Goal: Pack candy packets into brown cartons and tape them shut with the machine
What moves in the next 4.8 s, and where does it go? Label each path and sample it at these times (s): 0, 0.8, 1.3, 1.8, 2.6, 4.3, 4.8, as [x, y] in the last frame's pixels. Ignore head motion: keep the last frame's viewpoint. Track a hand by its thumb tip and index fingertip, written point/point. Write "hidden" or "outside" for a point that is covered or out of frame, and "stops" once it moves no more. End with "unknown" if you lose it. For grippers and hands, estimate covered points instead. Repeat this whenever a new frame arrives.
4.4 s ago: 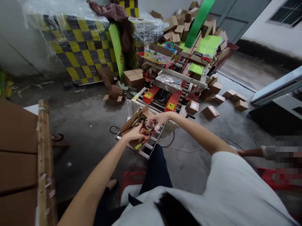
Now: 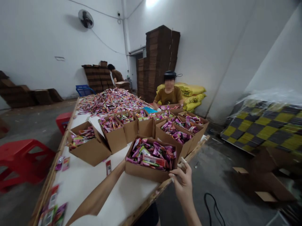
brown carton of candy packets: [151, 160] outside outside outside outside hidden hidden
brown carton of candy packets: [175, 138] [175, 138] [175, 138] [175, 138] [175, 138] [139, 157] [179, 206]

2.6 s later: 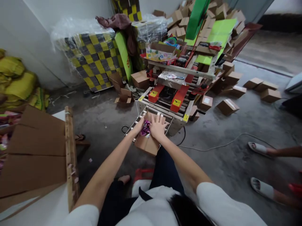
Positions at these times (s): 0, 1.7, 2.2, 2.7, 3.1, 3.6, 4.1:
brown carton of candy packets: [28, 176] outside [82, 208] [150, 126] [149, 128] [155, 126] [155, 130]
right hand: [151, 122]/[151, 114] outside [109, 191]/[102, 173] [163, 111]/[162, 109] [155, 113]/[157, 116] [166, 114]/[168, 107] [157, 121]/[160, 113]

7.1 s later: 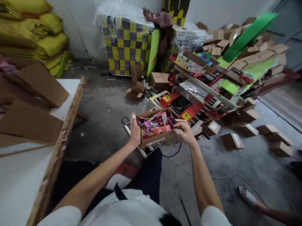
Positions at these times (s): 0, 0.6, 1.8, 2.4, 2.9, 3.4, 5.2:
brown carton of candy packets: [156, 127] [154, 127] [156, 134] [159, 129] [161, 119] [173, 107] hidden
brown carton of candy packets: [27, 129] [27, 129] [27, 129] [27, 129] [27, 129] [27, 129] [52, 118]
left hand: [145, 127]/[140, 113] [158, 130]/[164, 123] [155, 136]/[157, 129] [155, 134]/[159, 128] [139, 137]/[142, 131] [76, 165]/[77, 160] unknown
right hand: [173, 130]/[173, 125] [164, 126]/[167, 122] [164, 127]/[164, 120] [146, 143]/[165, 130] [155, 130]/[161, 119] [168, 112]/[173, 106] [80, 131]/[84, 129]

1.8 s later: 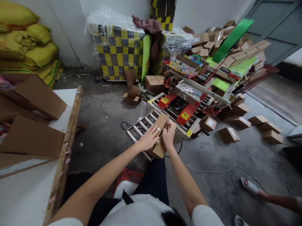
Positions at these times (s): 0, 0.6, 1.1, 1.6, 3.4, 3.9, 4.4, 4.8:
brown carton of candy packets: [159, 136] [161, 131] [163, 121] [174, 108] hidden hidden hidden hidden
brown carton of candy packets: [28, 143] [28, 143] [28, 143] [28, 143] [59, 131] [149, 131] [153, 133] [148, 134]
left hand: [158, 137]/[160, 130] [158, 136]/[161, 129] [143, 141]/[145, 134] [84, 177]/[83, 171] unknown
right hand: [166, 128]/[165, 122] [151, 146]/[167, 131] [158, 132]/[162, 120] [168, 113]/[172, 107] [87, 142]/[90, 139] [161, 118]/[163, 112] [155, 127]/[155, 126] [152, 121]/[151, 120]

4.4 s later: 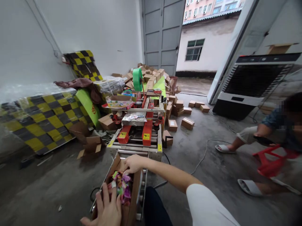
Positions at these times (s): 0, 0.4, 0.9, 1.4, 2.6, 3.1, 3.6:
brown carton of candy packets: [122, 187] [117, 194] [120, 196] [126, 192] [126, 151] hidden hidden
left hand: [119, 197]/[98, 188] [111, 200]/[101, 187] [102, 200]/[100, 192] [123, 176]/[124, 173] outside unknown
right hand: [124, 175]/[124, 173] [116, 171]/[116, 171] [114, 182]/[118, 179] [128, 160]/[126, 155] [114, 159]/[118, 150] unknown

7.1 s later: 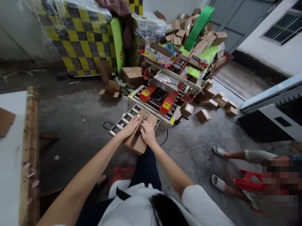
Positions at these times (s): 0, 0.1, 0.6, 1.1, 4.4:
brown carton of candy packets: [141, 132] [141, 131] [142, 126] [151, 105] hidden
brown carton of candy packets: outside outside outside outside [132, 123]
left hand: [138, 121]/[140, 117] [139, 124]/[141, 118] [136, 122]/[137, 115] outside [143, 118]/[140, 111]
right hand: [141, 127]/[138, 125] [147, 125]/[146, 121] [129, 144]/[136, 122] [141, 114]/[143, 107] [146, 126]/[146, 120]

